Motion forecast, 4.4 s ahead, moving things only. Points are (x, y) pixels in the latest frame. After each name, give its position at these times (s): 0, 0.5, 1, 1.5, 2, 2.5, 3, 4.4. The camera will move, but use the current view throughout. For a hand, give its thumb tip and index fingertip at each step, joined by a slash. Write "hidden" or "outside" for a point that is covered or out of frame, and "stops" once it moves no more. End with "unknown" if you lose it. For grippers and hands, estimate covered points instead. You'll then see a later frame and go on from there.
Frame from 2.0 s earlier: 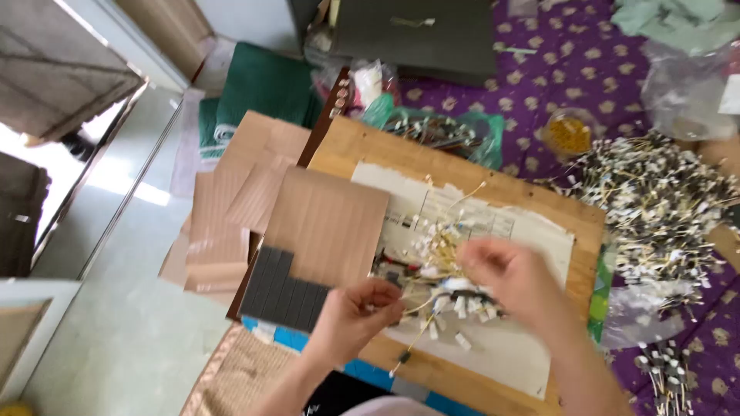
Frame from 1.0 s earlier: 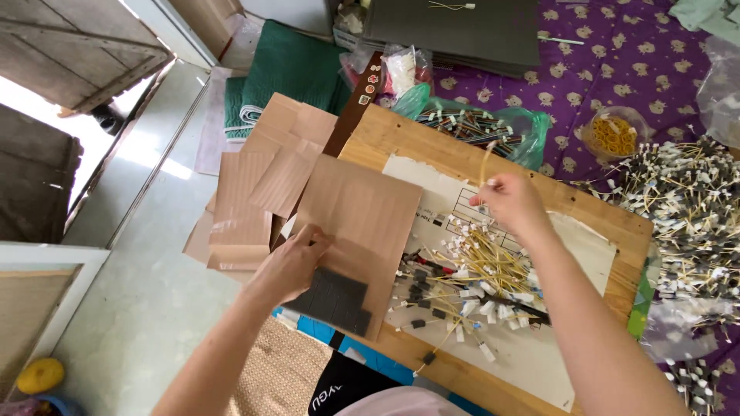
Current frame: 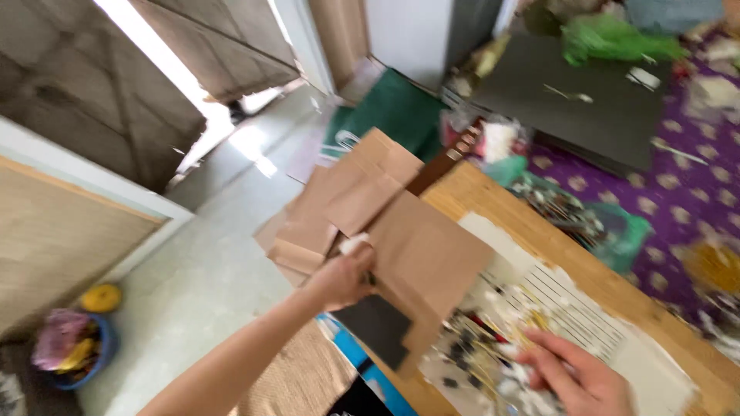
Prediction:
yellow wire with white connectors: (523, 337) (507, 340) (499, 341) (495, 337) (493, 337) (509, 348) (497, 377) (510, 412)
small dark foam pad: hidden (422, 283) (482, 344) (485, 337) (484, 336) (496, 342) (485, 373) (493, 404)
left hand: (376, 291)/(369, 270) (422, 292)/(409, 284) (476, 350)/(471, 346) (492, 341)/(476, 348) (491, 336)/(479, 344) (463, 325)/(494, 362) (488, 390)/(493, 360) outside/(516, 400)
right hand: (538, 353)/(526, 337) (522, 349)/(508, 337) (506, 355)/(500, 332) (507, 355)/(498, 334) (506, 355)/(498, 335) (517, 355)/(514, 351) (504, 387)/(498, 385) outside/(571, 345)

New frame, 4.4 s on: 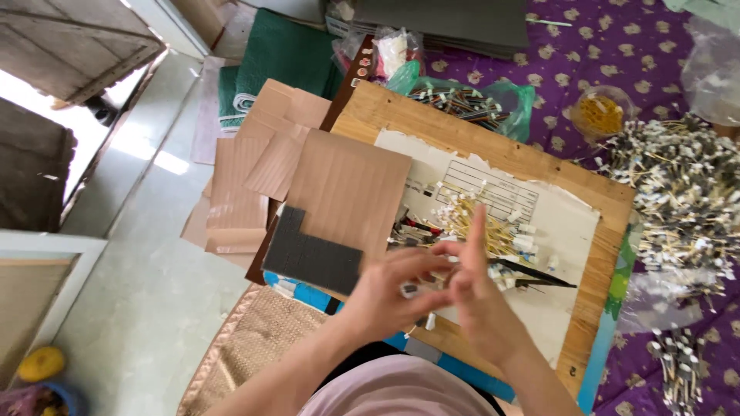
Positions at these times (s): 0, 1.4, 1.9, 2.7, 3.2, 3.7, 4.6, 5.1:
yellow wire with white connectors: hidden (424, 227) (423, 227) (427, 247) (429, 247) (431, 255) hidden hidden
small dark foam pad: hidden (384, 231) (415, 237) (419, 234) (421, 241) (425, 254) hidden hidden
left hand: (452, 294)/(450, 268) (374, 242)/(371, 231) (408, 242)/(403, 242) (391, 216)/(423, 230) (392, 220)/(412, 214) (420, 253)/(416, 209) (376, 255)/(379, 242) (286, 240)/(289, 205)
right hand: (473, 273)/(483, 205) (430, 243)/(426, 231) (431, 240)/(424, 231) (432, 247)/(428, 246) (437, 257)/(434, 257) (429, 266)/(430, 268) (450, 202)/(443, 202) (535, 172)/(523, 160)

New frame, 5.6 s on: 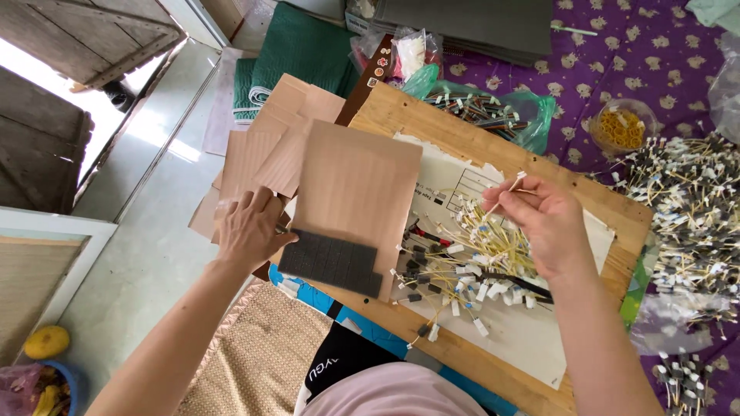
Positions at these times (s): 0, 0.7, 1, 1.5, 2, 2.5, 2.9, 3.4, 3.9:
yellow wire with white connectors: (499, 201) (428, 233) (434, 236) (436, 237) (434, 255) (436, 261) (438, 269) (431, 269) hidden
small dark foam pad: hidden (376, 235) (428, 245) (428, 239) (427, 241) (425, 254) (428, 266) (418, 263) hidden
left hand: (299, 236)/(277, 212) (375, 243)/(370, 238) (421, 256)/(416, 253) (434, 236)/(421, 245) (400, 224)/(429, 239) (416, 250)/(426, 229) (430, 285)/(419, 206) (429, 273)/(424, 258) (343, 227)/(344, 217)
right hand: (510, 194)/(505, 179) (428, 242)/(426, 238) (441, 246)/(435, 232) (445, 247)/(438, 234) (438, 259)/(437, 258) (443, 269)/(435, 268) (440, 280)/(439, 281) (522, 230)/(514, 225) (524, 216)/(519, 211)

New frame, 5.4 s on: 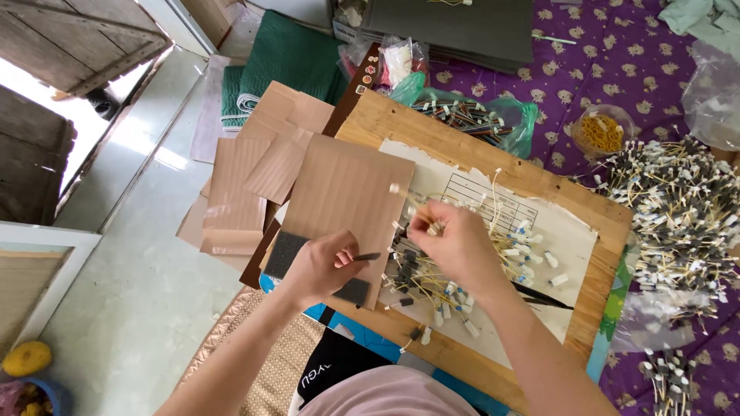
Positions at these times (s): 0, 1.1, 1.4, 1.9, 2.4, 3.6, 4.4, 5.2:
yellow wire with white connectors: (416, 208) (426, 241) (426, 240) (434, 255) (427, 258) (414, 271) hidden hidden
small dark foam pad: (367, 257) (418, 246) (415, 243) (424, 257) (420, 257) (405, 265) hidden hidden
left hand: (363, 265)/(354, 257) (415, 246)/(408, 252) (419, 244)/(410, 256) (414, 247)/(429, 244) (422, 263)/(418, 241) (416, 275)/(415, 257) (337, 280)/(348, 255) (410, 251)/(400, 258)
right hand: (414, 240)/(412, 233) (427, 250)/(429, 238) (432, 246)/(436, 240) (432, 261)/(437, 257) (433, 266)/(435, 265) (456, 247)/(441, 238) (426, 251)/(422, 235) (434, 255)/(425, 241)

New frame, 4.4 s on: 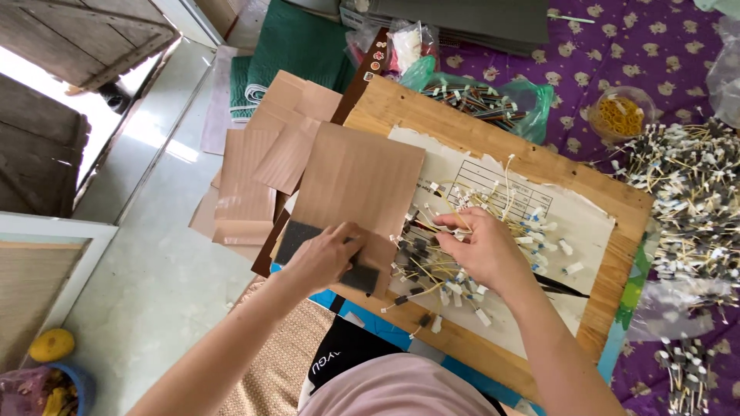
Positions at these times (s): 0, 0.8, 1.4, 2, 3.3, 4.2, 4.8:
yellow wire with white connectors: (435, 226) (438, 228) (439, 230) (445, 246) (445, 252) hidden hidden
small dark foam pad: hidden (429, 235) (431, 233) (438, 249) (440, 252) hidden hidden
left hand: (348, 270)/(359, 245) (422, 241)/(412, 248) (430, 232)/(427, 248) (436, 254)/(438, 232) (443, 266)/(436, 225) (339, 263)/(350, 239) (356, 259)/(341, 242)
right hand: (439, 240)/(434, 224) (447, 245)/(437, 230) (442, 238)/(440, 231) (451, 248)/(451, 251) (453, 255)/(447, 256) (432, 235)/(425, 224) (441, 236)/(443, 192)

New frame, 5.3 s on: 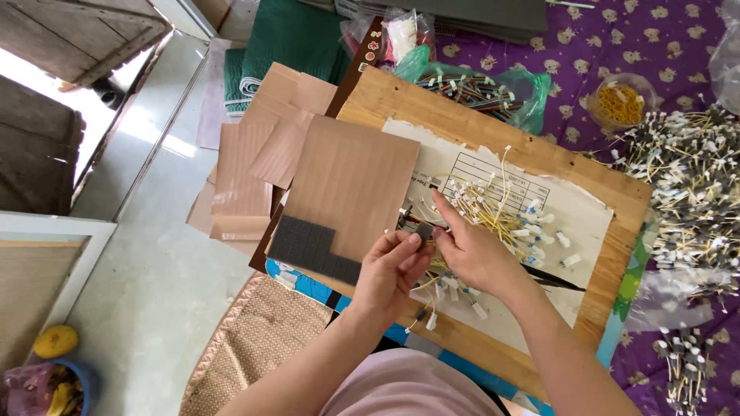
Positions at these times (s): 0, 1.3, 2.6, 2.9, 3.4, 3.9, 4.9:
yellow wire with white connectors: (430, 224) (430, 242) (427, 249) (415, 268) hidden hidden hidden
yellow wire with white connectors: hidden hidden hidden hidden (506, 186) (464, 196) (428, 224)
small dark foam pad: (423, 232) (420, 247) (420, 248) (399, 260) hidden hidden hidden
small dark foam pad: hidden hidden hidden hidden hidden (323, 244) (419, 233)
left hand: (416, 239)/(411, 238) (378, 215)/(422, 251) (424, 265)/(419, 207) (423, 262)/(424, 246) (314, 239)/(327, 217) (322, 257)/(330, 236) (415, 239)/(409, 240)
right hand: (436, 235)/(428, 190) (439, 243)/(436, 243) (434, 258)/(436, 259) (497, 212)/(494, 209) (510, 190)/(502, 190) (468, 203)/(464, 178) (437, 234)/(429, 221)

